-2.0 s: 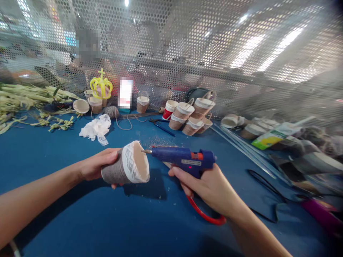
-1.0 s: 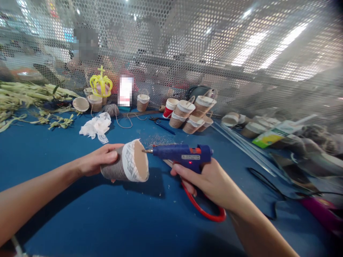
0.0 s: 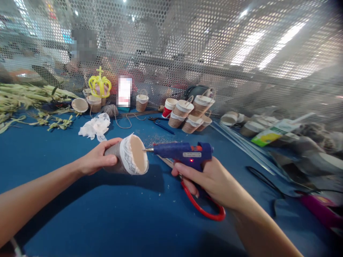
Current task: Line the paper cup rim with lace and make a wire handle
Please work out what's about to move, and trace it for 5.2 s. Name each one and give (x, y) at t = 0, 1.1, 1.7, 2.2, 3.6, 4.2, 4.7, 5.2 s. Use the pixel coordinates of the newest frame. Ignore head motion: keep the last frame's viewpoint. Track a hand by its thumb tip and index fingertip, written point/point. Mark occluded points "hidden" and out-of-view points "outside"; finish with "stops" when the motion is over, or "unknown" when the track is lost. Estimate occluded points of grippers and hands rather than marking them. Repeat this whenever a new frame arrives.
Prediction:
twine-wrapped paper cup with lace rim: (128, 156) (129, 150) (128, 148) (127, 145) (129, 168) (126, 160) (129, 155) (130, 155)
blue hot glue gun: (184, 153) (181, 155) (182, 156) (184, 157) (184, 156) (180, 160) (189, 148) (173, 151)
left hand: (117, 158)/(129, 148) (130, 169)/(130, 144) (129, 166)/(128, 141) (128, 163)/(126, 137) (117, 175)/(138, 168) (115, 167)/(133, 164) (121, 173)/(134, 147) (125, 177)/(135, 148)
right hand: (173, 164)/(175, 177) (169, 163)/(177, 174) (170, 163)/(181, 176) (171, 164)/(178, 176) (172, 166)/(175, 178) (172, 173)/(179, 186) (177, 157)/(175, 170) (169, 157)/(168, 169)

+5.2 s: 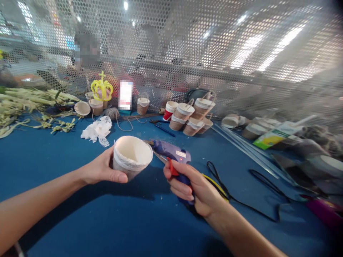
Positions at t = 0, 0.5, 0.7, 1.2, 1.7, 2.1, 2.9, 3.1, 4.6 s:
blue hot glue gun: (174, 154) (179, 156) (177, 157) (178, 157) (186, 150) (173, 153) (176, 157) (176, 158) (182, 151)
left hand: (127, 180)/(136, 151) (128, 175)/(135, 148) (128, 172)/(134, 146) (127, 175)/(135, 149) (129, 178)/(135, 149) (132, 179)/(135, 149) (131, 178)/(136, 147) (131, 178)/(136, 147) (132, 181)/(132, 145)
right hand: (171, 160)/(170, 172) (166, 163)/(166, 175) (166, 165)/(168, 178) (169, 166)/(172, 179) (175, 160)/(174, 174) (169, 161)/(167, 169) (165, 164)/(167, 177) (166, 166)/(169, 179) (173, 160)/(174, 176)

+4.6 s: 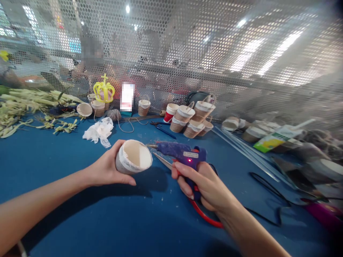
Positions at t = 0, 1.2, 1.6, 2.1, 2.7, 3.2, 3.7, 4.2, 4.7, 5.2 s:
twine-wrapped paper cup with lace rim: (133, 158) (132, 155) (132, 153) (130, 150) (129, 149) (130, 152) (133, 157) stops
blue hot glue gun: (183, 153) (179, 160) (179, 160) (179, 161) (178, 163) (177, 161) (178, 160) (184, 151) (178, 155) (182, 158)
left hand: (133, 181)/(133, 146) (136, 174)/(129, 146) (135, 172)/(128, 144) (134, 167)/(126, 141) (134, 165)/(125, 140) (134, 169)/(127, 142) (135, 175)/(130, 147) (131, 182)/(138, 148) (129, 182)/(139, 151) (133, 183)/(139, 148)
right hand: (174, 161)/(175, 178) (169, 167)/(176, 178) (170, 168)/(174, 177) (169, 169)/(168, 171) (168, 171)/(170, 175) (171, 167)/(168, 170) (170, 166)/(170, 172) (178, 159)/(173, 170) (171, 164)/(167, 178) (172, 166)/(170, 177)

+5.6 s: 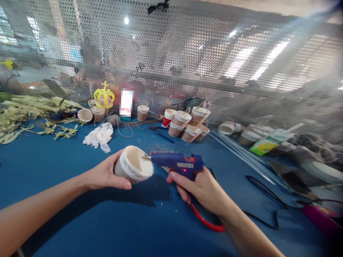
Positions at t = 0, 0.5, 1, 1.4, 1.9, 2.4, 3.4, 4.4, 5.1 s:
twine-wrapped paper cup with lace rim: (133, 165) (133, 165) (133, 164) (133, 164) (133, 162) (132, 161) (132, 161) (131, 157) (131, 156)
blue hot glue gun: (178, 163) (185, 159) (177, 162) (177, 162) (182, 158) (177, 161) (177, 164) (179, 156) (174, 162)
left hand: (131, 187)/(139, 154) (128, 187)/(139, 155) (130, 188)/(138, 154) (130, 187)/(138, 154) (131, 185)/(137, 150) (132, 181)/(135, 149) (134, 181)/(135, 152) (135, 179)/(134, 145) (134, 172)/(132, 147)
right hand: (169, 171)/(169, 181) (174, 169)/(173, 181) (169, 171)/(169, 185) (170, 171)/(168, 184) (173, 167)/(172, 181) (167, 170)/(166, 184) (168, 172)/(170, 182) (173, 162)/(169, 176) (163, 170)/(164, 181)

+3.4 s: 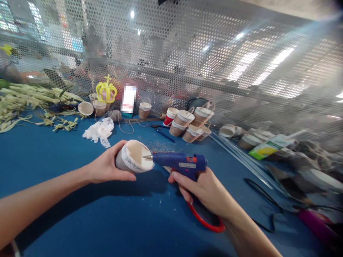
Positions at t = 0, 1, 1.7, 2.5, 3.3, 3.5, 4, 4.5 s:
blue hot glue gun: (180, 163) (183, 154) (177, 161) (183, 160) (180, 155) (178, 156) (175, 161) (180, 159)
left hand: (135, 178)/(137, 148) (137, 175)/(136, 141) (136, 169)/(134, 143) (135, 179)/(138, 151) (136, 174)/(130, 143) (136, 172)/(132, 141) (135, 169)/(132, 143) (136, 174)/(135, 147)
right hand: (171, 170)/(172, 181) (177, 161)/(172, 175) (166, 168)/(165, 179) (173, 169)/(173, 179) (174, 162)/(169, 176) (172, 163)/(167, 177) (164, 168)/(162, 178) (170, 167)/(170, 178)

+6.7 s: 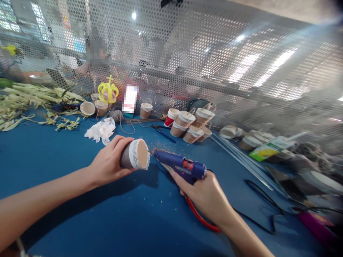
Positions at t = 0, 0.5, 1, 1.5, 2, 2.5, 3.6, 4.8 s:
left hand: (133, 166)/(136, 141) (133, 165)/(135, 139) (130, 163)/(133, 138) (130, 162)/(134, 138) (129, 159)/(131, 136) (129, 157)/(131, 136) (129, 158)/(133, 138) (136, 169)/(135, 144)
right hand: (170, 172)/(170, 173) (172, 171)/(170, 174) (172, 171)/(173, 177) (174, 171)/(174, 177) (171, 174)/(179, 184) (173, 172)/(174, 179) (172, 171)/(176, 181) (175, 171)/(173, 174)

